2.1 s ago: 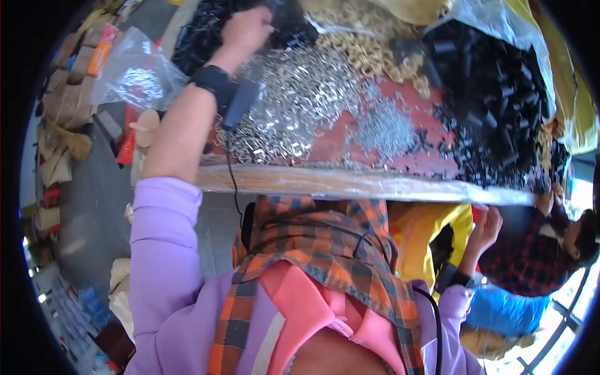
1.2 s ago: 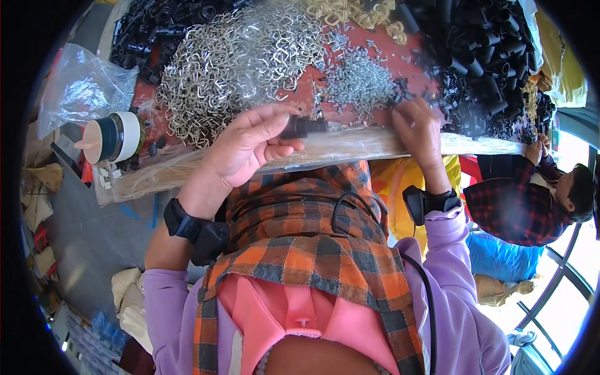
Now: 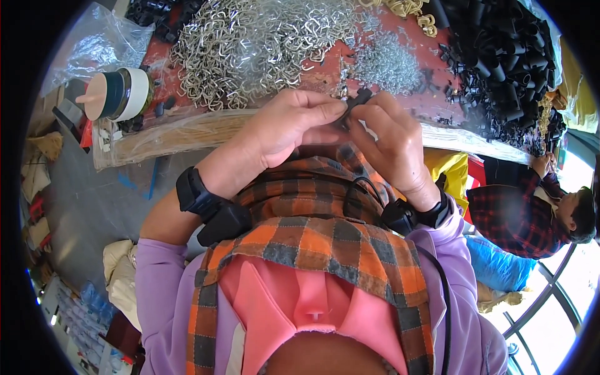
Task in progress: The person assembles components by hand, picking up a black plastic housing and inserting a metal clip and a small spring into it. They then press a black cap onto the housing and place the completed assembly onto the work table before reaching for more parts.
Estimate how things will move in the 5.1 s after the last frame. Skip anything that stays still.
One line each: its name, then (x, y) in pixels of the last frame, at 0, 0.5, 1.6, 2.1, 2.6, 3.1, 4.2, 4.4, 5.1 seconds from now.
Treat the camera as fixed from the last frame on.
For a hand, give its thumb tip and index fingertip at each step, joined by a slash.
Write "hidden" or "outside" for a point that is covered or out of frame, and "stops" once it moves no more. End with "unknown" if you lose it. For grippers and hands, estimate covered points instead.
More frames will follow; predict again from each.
black plastic housing: (354, 103) (337, 102) (323, 101) (262, 90) (265, 71) (295, 66) (315, 81) (329, 79) (336, 91)
bent metal clip: hidden hidden hidden hidden (297, 74) (313, 81) (317, 96) (324, 98) hidden
left hand: (338, 105)/(347, 109) (326, 109)/(335, 109) (300, 108)/(316, 110) (244, 98)/(262, 97) (247, 84)/(265, 79) (277, 76)/(298, 71) (294, 88)/(311, 82) (306, 89)/(322, 86) (321, 102)/(333, 96)
right hand: (359, 124)/(360, 118) (343, 118)/(341, 112) (332, 143)/(322, 119) (306, 82)/(302, 69) (307, 70)/(301, 76) (322, 82)/(320, 92) (330, 98)/(330, 89) (335, 100)/(335, 93) (340, 112)/(344, 88)

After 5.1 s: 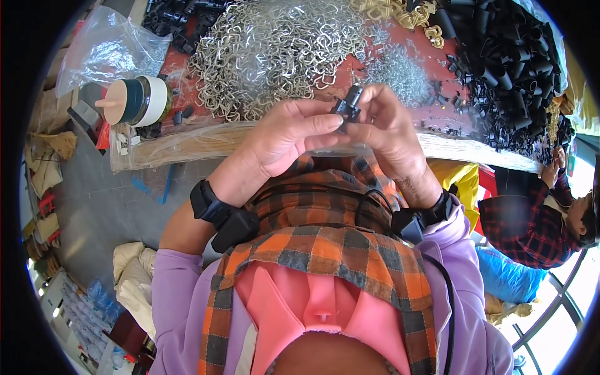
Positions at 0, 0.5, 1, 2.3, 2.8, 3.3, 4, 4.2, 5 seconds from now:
black plastic housing: (348, 106) (329, 112) (328, 105) (353, 103) (350, 103) (356, 108) (352, 111) (349, 110) (372, 111)
beige plastic clamp piece: hidden hidden hidden (364, 107) (351, 111) (354, 114) (349, 117) (345, 118) (370, 119)
left hand: (333, 116)/(345, 111) (312, 113)/(326, 114) (313, 107)/(325, 108) (335, 109)/(345, 104) (335, 111)/(343, 109) (347, 113)/(353, 114) (339, 114)/(348, 114) (338, 114)/(345, 115) (362, 121)/(367, 117)
right hand: (351, 126)/(355, 103) (433, 71)/(433, 61) (445, 86)/(450, 81) (378, 98)/(369, 102) (359, 104)/(360, 101) (428, 109)/(430, 100) (443, 106)/(448, 96) (442, 106)/(444, 97) (388, 131)/(385, 111)

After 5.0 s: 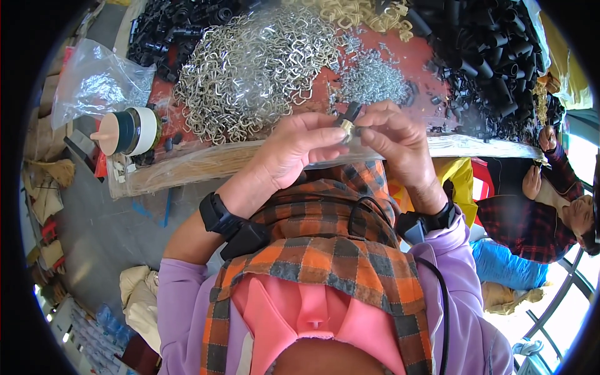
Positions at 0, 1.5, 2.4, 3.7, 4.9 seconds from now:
black plastic housing: (348, 120) (354, 132) (355, 130) (325, 143) (313, 138)
left hand: (338, 131)/(344, 126) (339, 140)/(350, 138) (342, 129)/(346, 137) (317, 138)/(322, 128) (304, 134)/(309, 125)
right hand: (365, 137)/(360, 118) (350, 148)/(358, 131) (464, 67)/(469, 53) (508, 171)/(521, 178) (506, 164)/(513, 157)

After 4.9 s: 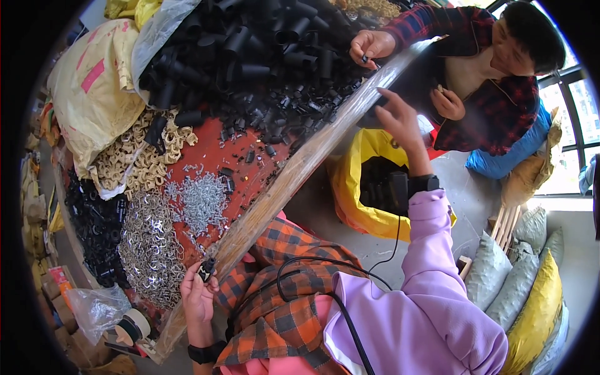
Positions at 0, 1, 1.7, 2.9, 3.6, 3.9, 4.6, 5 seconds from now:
beige plastic clamp piece: hidden hidden hidden hidden (205, 271) (202, 270) (192, 270) (197, 272)
black cylindrical cap: hidden (270, 144) (270, 144) (270, 144) (270, 144) (275, 136) (210, 254) (211, 264)
right hand: (377, 107)/(380, 90) (403, 97)/(418, 86) (345, 135)/(343, 119) (210, 283)/(196, 274) (224, 244)/(209, 238) (283, 142)/(277, 122) (222, 265)/(200, 244) (218, 281)/(202, 255)

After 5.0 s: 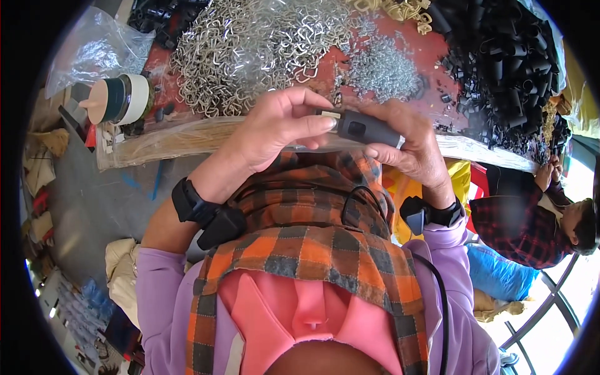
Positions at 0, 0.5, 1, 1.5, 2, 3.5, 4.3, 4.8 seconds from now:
black plastic housing: (330, 120) (330, 122) (340, 116) (348, 117) (353, 106) hidden hidden hidden
beige plastic clamp piece: (330, 115) (337, 115) (343, 115) (352, 119) (355, 106) hidden hidden hidden
black cylindrical cap: (369, 129) (360, 136) (366, 134) (374, 142) (374, 133) (384, 155) (367, 149) (458, 206)
left hand: (333, 121)/(331, 112) (335, 121)/(336, 117) (350, 136)/(349, 86) (356, 145)/(352, 80) (361, 138)/(354, 80) (369, 152)/(366, 88) (384, 57)/(396, 52) outside
right hand: (366, 154)/(367, 111) (357, 149)/(356, 118) (364, 153)/(362, 106) (411, 179)/(345, 93) (421, 147)/(353, 88) (406, 171)/(376, 128) (366, 169)/(353, 134) (463, 199)/(455, 188)

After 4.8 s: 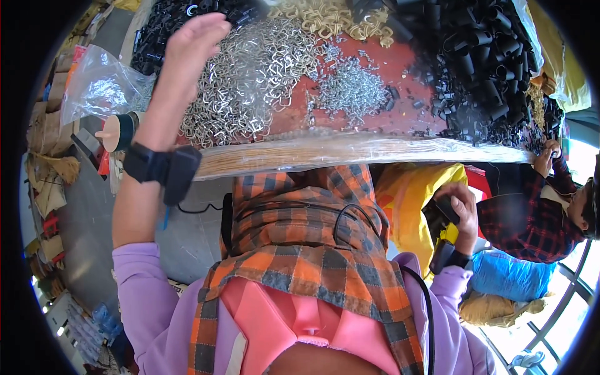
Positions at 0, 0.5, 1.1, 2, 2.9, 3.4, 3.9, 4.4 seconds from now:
black plastic housing: hidden hidden hidden (271, 69) (324, 121) (315, 110) (319, 115) (322, 115)
left hand: (220, 25)/(222, 17) (190, 42)/(188, 26) (180, 45)/(187, 26) (268, 61)/(281, 50) (335, 132)/(333, 126) (330, 119)/(326, 129) (332, 120)/(329, 134) (317, 118)/(332, 121)
right hand: (451, 199)/(443, 190) (405, 148)/(406, 143) (382, 114)/(384, 110) (382, 116)/(384, 110) (344, 131)/(337, 130) (333, 136)/(334, 129) (338, 135)/(338, 129) (338, 137)/(340, 130)

